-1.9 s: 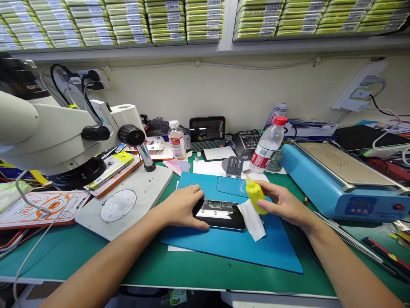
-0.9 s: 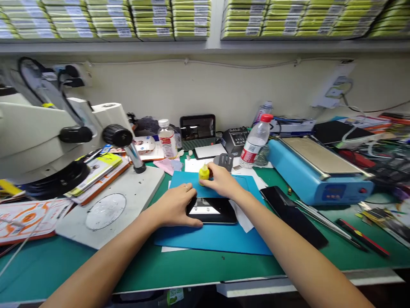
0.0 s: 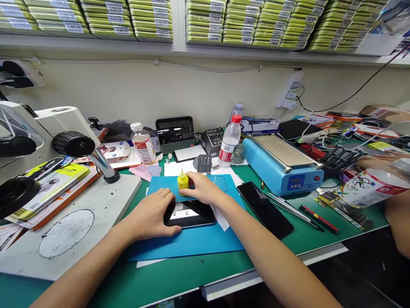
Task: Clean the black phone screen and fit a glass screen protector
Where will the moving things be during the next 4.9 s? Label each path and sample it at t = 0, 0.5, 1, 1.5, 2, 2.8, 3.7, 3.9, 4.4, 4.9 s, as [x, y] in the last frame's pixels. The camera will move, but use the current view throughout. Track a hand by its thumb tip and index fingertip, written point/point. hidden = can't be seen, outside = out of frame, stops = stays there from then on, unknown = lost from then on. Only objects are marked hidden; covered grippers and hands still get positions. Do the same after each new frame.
yellow squeeze bottle: [183, 182] [183, 182] [182, 184] [182, 184] [182, 184] [220, 184] [295, 195] [289, 218] stops
white cleaning wipe: [221, 218] [221, 218] [221, 218] [217, 214] [218, 215] [218, 211] [218, 211] [218, 211] [214, 205] [199, 207]
right hand: [180, 192]/[182, 184] [178, 187]/[181, 184] [193, 166]/[194, 174] [209, 197]/[212, 203] [210, 203]/[208, 199] [220, 189]/[222, 183] [290, 199]/[297, 196] [249, 216]/[251, 210] [216, 203]/[217, 211] [199, 212]/[195, 213]

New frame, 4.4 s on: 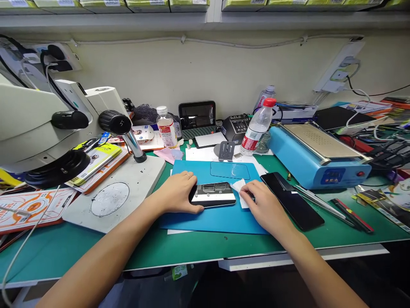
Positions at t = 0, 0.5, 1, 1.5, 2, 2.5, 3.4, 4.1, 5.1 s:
white cleaning wipe: [241, 192] [226, 192] [225, 194] [226, 190] [226, 192] [226, 192] [227, 197] [225, 192] [228, 197]
right hand: [243, 190]/[242, 197] [226, 197]/[221, 197] [215, 217]/[214, 192] [210, 216]/[216, 190] [206, 219]/[215, 190] [205, 220]/[213, 190] [209, 226]/[215, 194] [207, 218]/[215, 189] [214, 219]/[217, 194]

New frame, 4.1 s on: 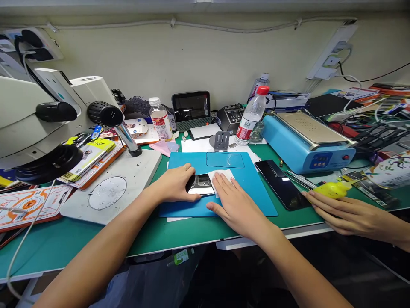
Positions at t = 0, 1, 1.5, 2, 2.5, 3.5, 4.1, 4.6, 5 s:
white cleaning wipe: [221, 180] [224, 184] [223, 182] [218, 180] [223, 186] [226, 179] [239, 176] [215, 190] [220, 192]
left hand: [200, 196]/[191, 183] [199, 195]/[194, 179] [199, 196]/[192, 179] [199, 195]/[192, 180] [200, 200]/[193, 183] [201, 204]/[197, 186] stops
right hand: [205, 205]/[212, 178] [211, 205]/[214, 182] [207, 208]/[213, 181] [200, 203]/[210, 177] [208, 208]/[214, 182] [219, 189]/[221, 174] [240, 181]/[232, 169] [212, 215]/[211, 192] [203, 224]/[209, 191]

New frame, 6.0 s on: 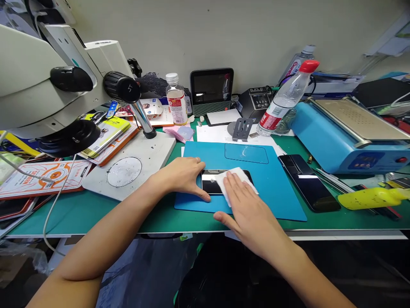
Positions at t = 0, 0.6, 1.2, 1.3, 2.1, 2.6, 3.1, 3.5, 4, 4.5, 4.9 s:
white cleaning wipe: [234, 182] [241, 182] [241, 184] [241, 180] [214, 177] [216, 172] [221, 172] [239, 181] [220, 182] [229, 172] [217, 187]
left hand: [212, 201]/[197, 176] [210, 202]/[197, 176] [207, 206]/[196, 177] [207, 205]/[196, 177] [212, 163]/[196, 175] [211, 152]/[196, 168] [212, 152]/[196, 168] [214, 153]/[197, 168] [212, 154]/[197, 169] [212, 152]/[201, 167] [211, 151]/[200, 166]
right hand: [212, 209]/[224, 176] [217, 206]/[228, 176] [217, 212]/[227, 180] [216, 205]/[230, 175] [190, 214]/[202, 176] [190, 200]/[204, 167] [194, 200]/[208, 168] [218, 206]/[227, 175] [198, 214]/[208, 177] [199, 193]/[216, 164] [196, 228]/[204, 186]

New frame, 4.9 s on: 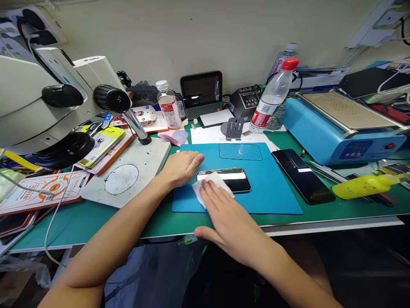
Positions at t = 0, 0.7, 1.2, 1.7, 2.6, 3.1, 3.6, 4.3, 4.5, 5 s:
white cleaning wipe: [211, 187] [216, 183] [234, 175] [243, 179] [249, 185] [241, 183] [217, 176] [210, 183] [221, 185] [209, 174]
left hand: [203, 153]/[194, 168] [205, 154]/[196, 169] [214, 173]/[210, 170] [215, 205]/[219, 167] [211, 193]/[215, 167] [193, 168]/[190, 171] [195, 166]/[189, 176] [195, 165]/[191, 177] [195, 165]/[192, 176] [197, 158]/[202, 160]
right hand: [192, 229]/[200, 187] [194, 213]/[201, 179] [212, 202]/[223, 173] [225, 205]/[232, 174] [226, 209]/[235, 179] [217, 208]/[228, 176] [194, 211]/[205, 175] [196, 227]/[196, 186] [209, 226]/[206, 188] [182, 212]/[195, 172]

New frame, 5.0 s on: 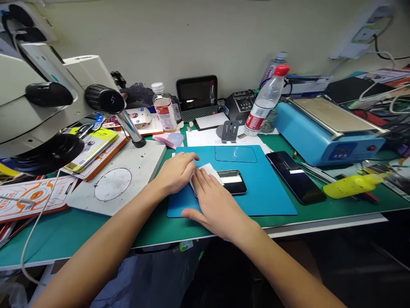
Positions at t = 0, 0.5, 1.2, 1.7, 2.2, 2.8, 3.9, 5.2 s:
white cleaning wipe: [206, 177] [233, 180] [236, 184] [203, 185] [224, 178] [233, 180] [219, 191] [207, 189]
left hand: [194, 161]/[199, 163] [196, 163]/[201, 165] [195, 161]/[200, 157] [194, 161]/[200, 159] [195, 160]/[200, 151] [199, 164]/[204, 156] [197, 164]/[204, 158] [198, 162]/[202, 150]
right hand: [179, 217]/[192, 176] [213, 206]/[221, 175] [212, 213]/[222, 180] [174, 221]/[190, 182] [192, 202]/[212, 174] [211, 209]/[222, 176] [202, 226]/[206, 188] [184, 229]/[194, 188]

